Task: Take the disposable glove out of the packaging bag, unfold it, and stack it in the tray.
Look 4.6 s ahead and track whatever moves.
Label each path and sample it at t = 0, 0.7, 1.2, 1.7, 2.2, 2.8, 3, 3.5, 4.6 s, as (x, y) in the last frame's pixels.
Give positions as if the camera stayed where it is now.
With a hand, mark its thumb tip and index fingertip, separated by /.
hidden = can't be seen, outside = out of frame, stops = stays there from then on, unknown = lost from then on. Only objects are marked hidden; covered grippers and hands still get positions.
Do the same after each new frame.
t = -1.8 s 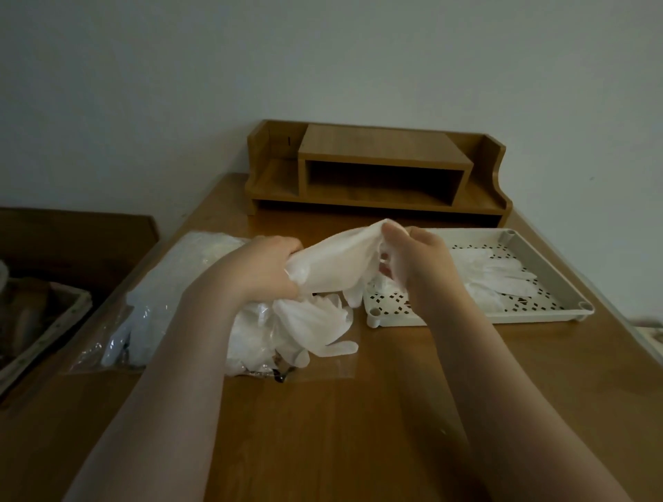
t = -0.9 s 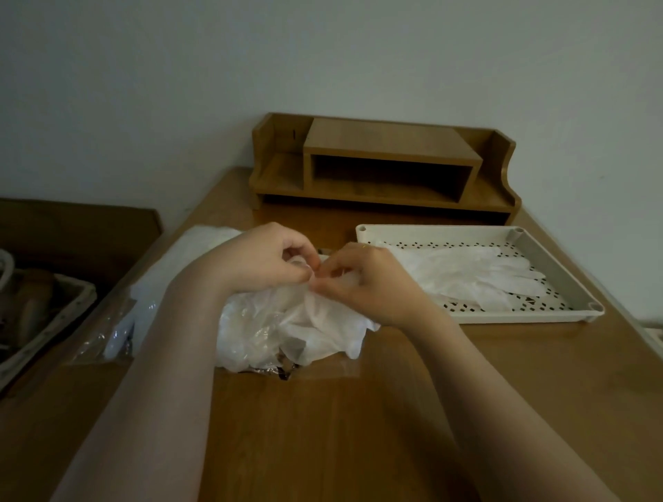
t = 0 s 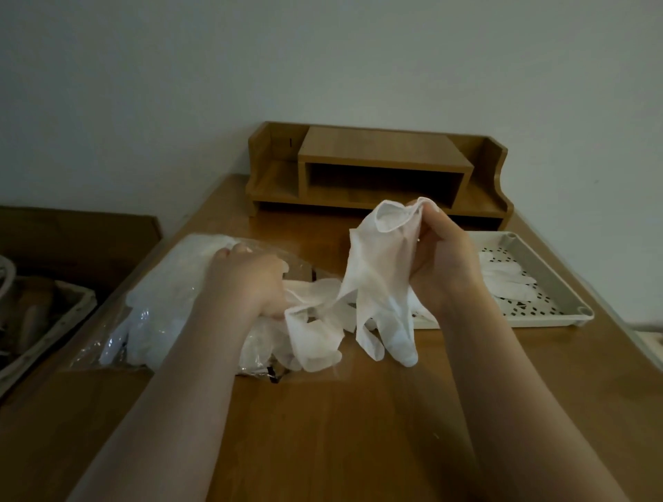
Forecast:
white disposable glove: (383, 274) (506, 290) (534, 265) (487, 270) (474, 270) (481, 278) (486, 280) (475, 276) (460, 279)
white disposable glove: (314, 326) (336, 296) stops
left hand: (286, 307)/(276, 300) (425, 192)/(427, 190) (452, 199)/(447, 241) (420, 261)/(412, 251) (388, 248)/(385, 240) (447, 270)/(439, 272) (445, 272)/(437, 282) (441, 282)/(434, 271) (432, 279)/(413, 241)
right hand: (413, 205)/(409, 221) (445, 199)/(423, 225) (490, 223)/(481, 241) (464, 259)/(473, 269) (479, 265)/(480, 259) (495, 272)/(475, 255) (511, 269)/(490, 261) (464, 290)/(456, 280) (440, 299)/(463, 252)

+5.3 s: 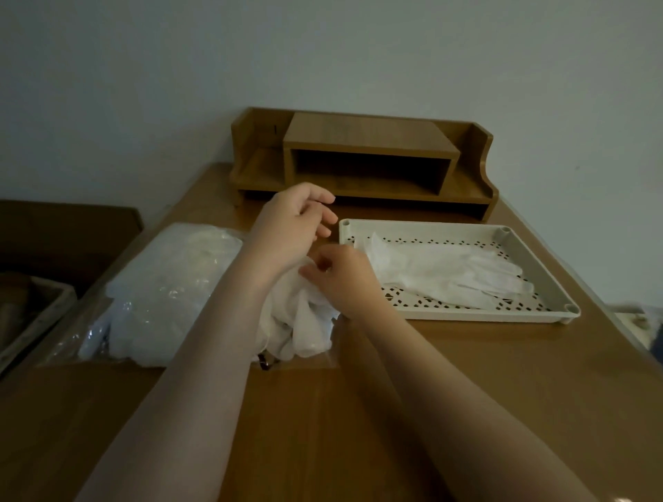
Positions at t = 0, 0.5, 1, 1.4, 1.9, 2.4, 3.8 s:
white disposable glove: (302, 316) (347, 237) (405, 204) (456, 221) (455, 252) (475, 241) (438, 270)
left hand: (316, 200)/(336, 195) (358, 219)/(342, 192) (390, 190)/(390, 205) (398, 214)/(413, 227) (464, 194)/(445, 196) (430, 190)/(435, 191) (417, 275)/(383, 234)
right hand: (299, 264)/(310, 276) (368, 181)/(351, 186) (458, 161)/(440, 154) (487, 151)/(454, 156) (437, 172)/(432, 152) (488, 229)/(461, 243) (446, 288)/(463, 245)

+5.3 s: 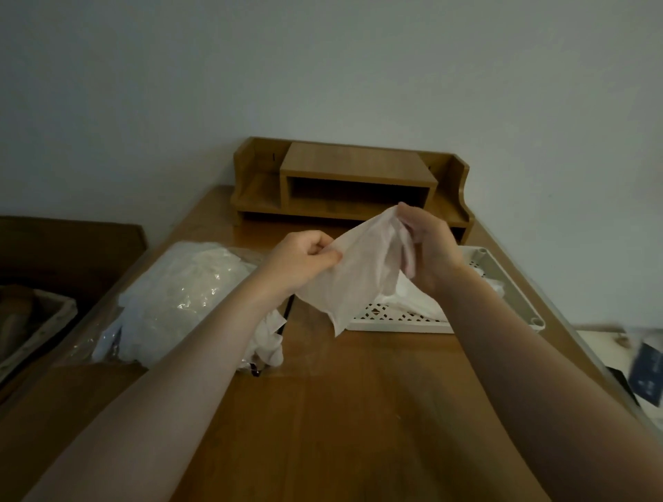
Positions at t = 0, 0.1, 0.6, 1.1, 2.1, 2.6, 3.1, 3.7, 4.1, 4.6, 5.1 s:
white disposable glove: (360, 264) (379, 257) (390, 258) (442, 273) (449, 281) (409, 286) (441, 284) stops
white disposable glove: hidden hidden hidden hidden hidden hidden hidden (272, 338) (298, 318) (328, 267) (331, 279)
left hand: (344, 252)/(345, 255) (352, 257)/(350, 260) (386, 199)/(399, 215) (407, 227)/(419, 239) (419, 268)/(422, 248) (415, 309)/(381, 262) (395, 289)/(385, 299) (310, 239)/(318, 246) (322, 252)/(325, 253) (330, 280)/(321, 277) (324, 257)/(333, 266)
right hand: (392, 208)/(385, 218) (419, 208)/(412, 213) (430, 227)/(393, 247) (470, 254)/(457, 257) (397, 298)/(398, 261) (422, 293)/(426, 254) (396, 256)/(384, 252) (273, 328)/(268, 313) (305, 278)/(308, 281) (375, 233)/(363, 239) (323, 245)/(322, 241)

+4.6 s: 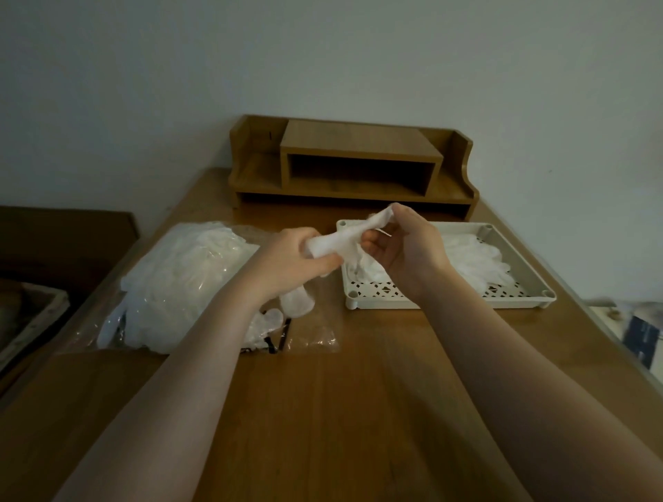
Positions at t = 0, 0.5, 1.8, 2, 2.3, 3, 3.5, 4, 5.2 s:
white disposable glove: (337, 245) (342, 256) (449, 251) (436, 256) (434, 255) (422, 262) (456, 265) stops
clear plastic bag of gloves: (186, 287) (186, 287) (186, 287) (186, 287) (186, 287) (186, 287) (186, 287) (181, 289) (207, 268)
left hand: (344, 257)/(333, 254) (337, 232)/(347, 241) (391, 209)/(388, 217) (387, 219)/(377, 222) (380, 224)/(363, 216) (411, 270)/(387, 237) (375, 221)/(389, 201) (258, 211)/(269, 204) (287, 246)/(283, 230)
right hand: (389, 207)/(377, 213) (339, 218)/(334, 216) (467, 233)/(455, 246) (455, 239)/(454, 234) (456, 231)/(455, 235) (427, 269)/(428, 240) (380, 234)/(371, 241) (253, 267)/(246, 278) (350, 203)/(342, 209)

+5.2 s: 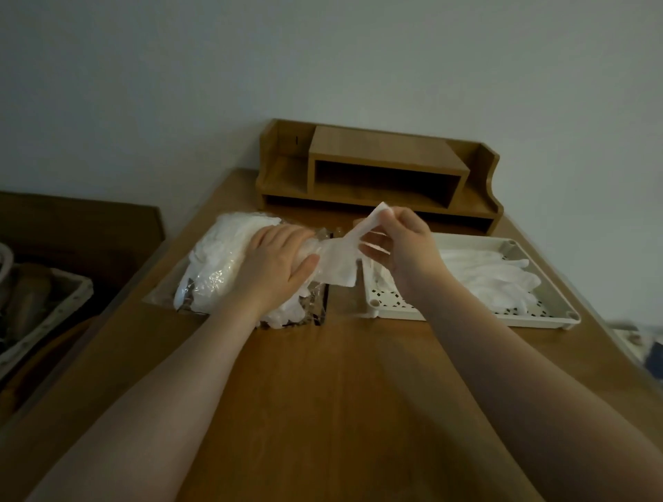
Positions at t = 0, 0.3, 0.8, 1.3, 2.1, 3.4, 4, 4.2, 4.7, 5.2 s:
white disposable glove: (340, 254) (384, 250) (453, 258) (492, 278) (506, 254) (469, 269) (458, 270) (457, 271) (485, 268) (485, 268)
left hand: (313, 252)/(309, 235) (358, 216)/(356, 197) (413, 262)/(404, 262) (466, 256)/(481, 246) (462, 205)/(471, 215) (408, 278)/(399, 281) (439, 285)/(414, 249) (424, 275)/(406, 245) (348, 220)/(363, 233) (334, 262)/(333, 253)
right hand: (379, 213)/(370, 219) (421, 182)/(405, 188) (497, 183)/(492, 188) (478, 228)/(445, 231) (513, 222)/(479, 239) (490, 271)/(480, 282) (453, 297)/(460, 262) (465, 280)/(474, 261) (347, 271)/(340, 274) (332, 272)/(327, 265)

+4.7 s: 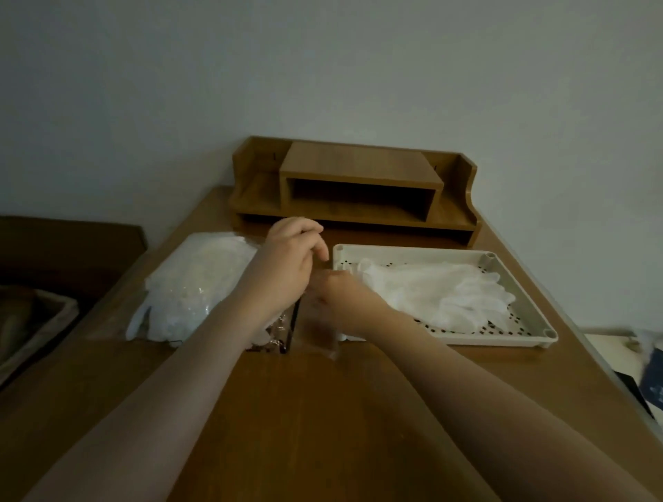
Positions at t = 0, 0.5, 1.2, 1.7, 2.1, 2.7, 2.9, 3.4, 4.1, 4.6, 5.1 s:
white disposable glove: hidden hidden (327, 284) (361, 259) (361, 246) (412, 223) (414, 224) (369, 222) (400, 276) (420, 266) (453, 244)
white disposable glove: hidden hidden hidden hidden (344, 317) (359, 320) (356, 309) (277, 279) (264, 256) stops
left hand: (308, 243)/(324, 256) (298, 285)/(300, 275) (302, 276)/(287, 285) (291, 247)/(278, 262) (310, 266)/(312, 242) (386, 302)/(384, 270) (368, 271)/(372, 253) (241, 254)/(248, 242) (404, 228)/(401, 235) (405, 199)/(407, 218) (421, 214)/(422, 219)
right hand: (315, 293)/(308, 296) (302, 293)/(298, 285) (344, 236)/(338, 250) (416, 204)/(394, 195) (413, 182)/(402, 186) (428, 208)/(426, 171) (425, 220)/(425, 175) (382, 217)/(384, 176) (396, 248)/(393, 207) (437, 243)/(410, 253) (471, 243)/(465, 246)

